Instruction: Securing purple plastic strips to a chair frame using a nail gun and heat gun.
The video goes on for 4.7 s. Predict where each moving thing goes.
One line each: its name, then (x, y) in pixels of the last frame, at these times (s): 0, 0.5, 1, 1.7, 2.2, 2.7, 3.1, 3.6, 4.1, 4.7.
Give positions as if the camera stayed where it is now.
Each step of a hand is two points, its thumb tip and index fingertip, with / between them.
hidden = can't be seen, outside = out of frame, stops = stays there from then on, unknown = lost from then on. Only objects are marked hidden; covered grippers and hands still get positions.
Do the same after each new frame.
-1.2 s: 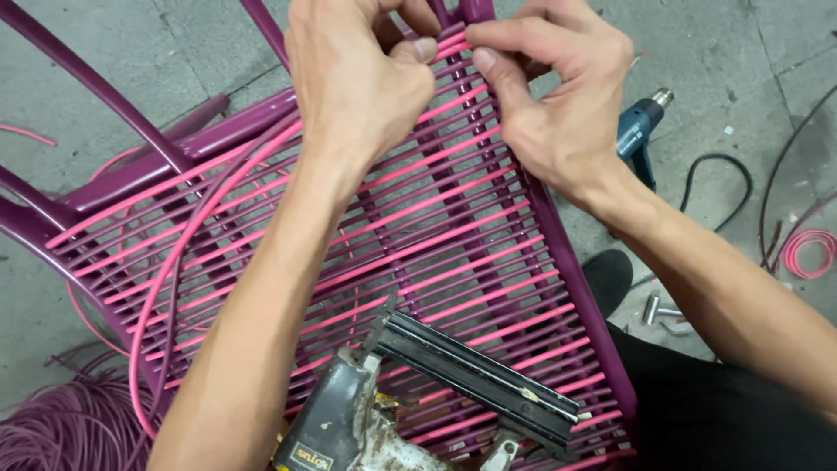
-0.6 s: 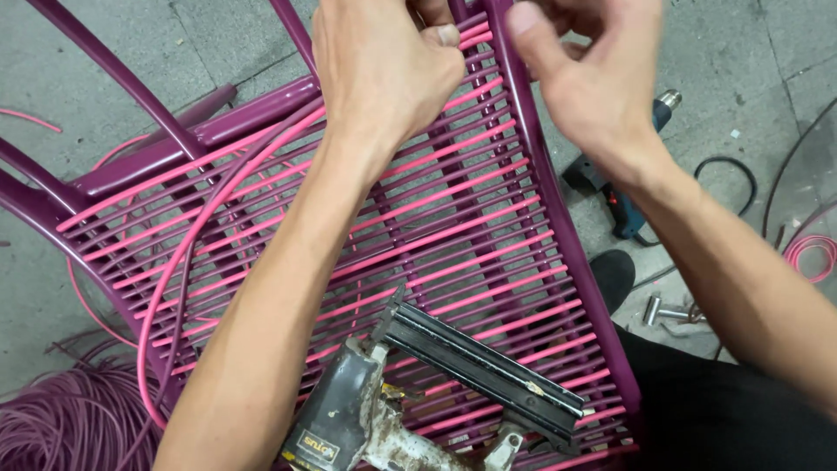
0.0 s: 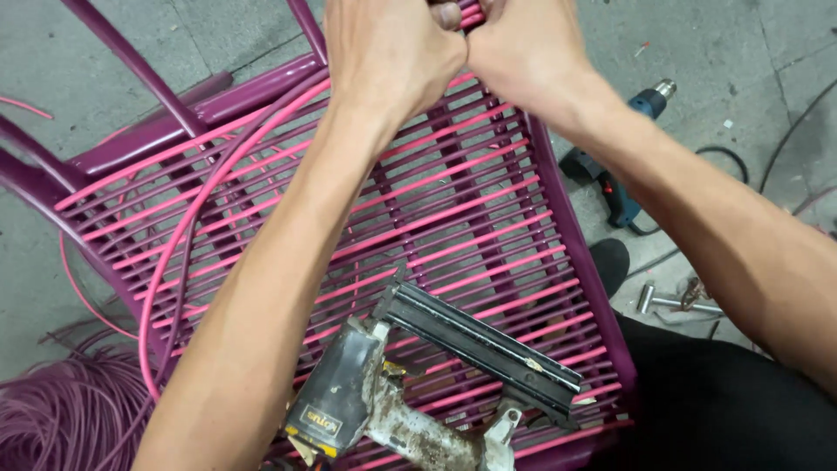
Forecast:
gray pneumatic nail gun: (399, 382) (399, 382) (413, 374) (627, 91) (607, 76) (583, 89) (575, 87) (577, 112) (666, 194) (440, 371)
bunch of pink and purple plastic strips: (249, 141) (245, 150) (258, 160) (261, 176) (252, 189) (250, 187) (250, 187) (254, 180) (261, 173) (267, 176)
left hand: (453, 13)/(440, 6) (452, 14)/(447, 5) (458, 28)/(453, 17) (439, 31)/(454, 16) (430, 45)/(437, 36) (431, 44)/(427, 30) (433, 43)/(428, 26) (441, 26)/(426, 27) (444, 28)/(439, 26) (457, 26)/(438, 33)
right hand: (454, 22)/(461, 21) (494, 41)/(523, 13) (435, 448)/(423, 407) (594, 163)/(606, 166) (591, 122)/(602, 146) (577, 131)/(592, 159) (568, 132)/(580, 156) (575, 147)/(594, 184) (631, 216)/(616, 220) (462, 467)/(429, 368)

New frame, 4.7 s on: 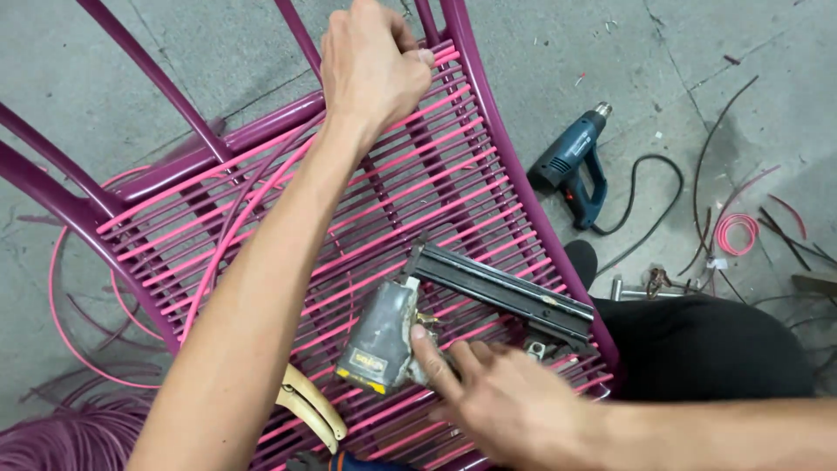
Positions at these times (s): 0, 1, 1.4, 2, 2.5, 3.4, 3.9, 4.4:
gray pneumatic nail gun: (438, 327) (432, 311) stops
blue heat gun: (575, 157) (575, 157) (575, 157) (575, 157) (579, 150) (510, 74) (473, 175) (511, 222)
bunch of pink and purple plastic strips: (268, 183) (218, 203) (211, 202) (216, 171) (227, 151) (228, 197) (215, 193) hidden
left hand: (421, 52)/(406, 58) (317, 122)/(299, 109) (308, 104)/(309, 92) (323, 98)/(328, 88) (308, 93)/(311, 83) (335, 87)/(331, 81) (326, 76)/(319, 66) unknown
right hand: (466, 423)/(427, 338) (451, 62)/(433, 48) (399, 83)/(380, 74) (457, 63)/(425, 45) (565, 199)/(596, 145) (570, 111)/(513, 109) (529, 120)/(517, 169) (539, 127)/(508, 151)

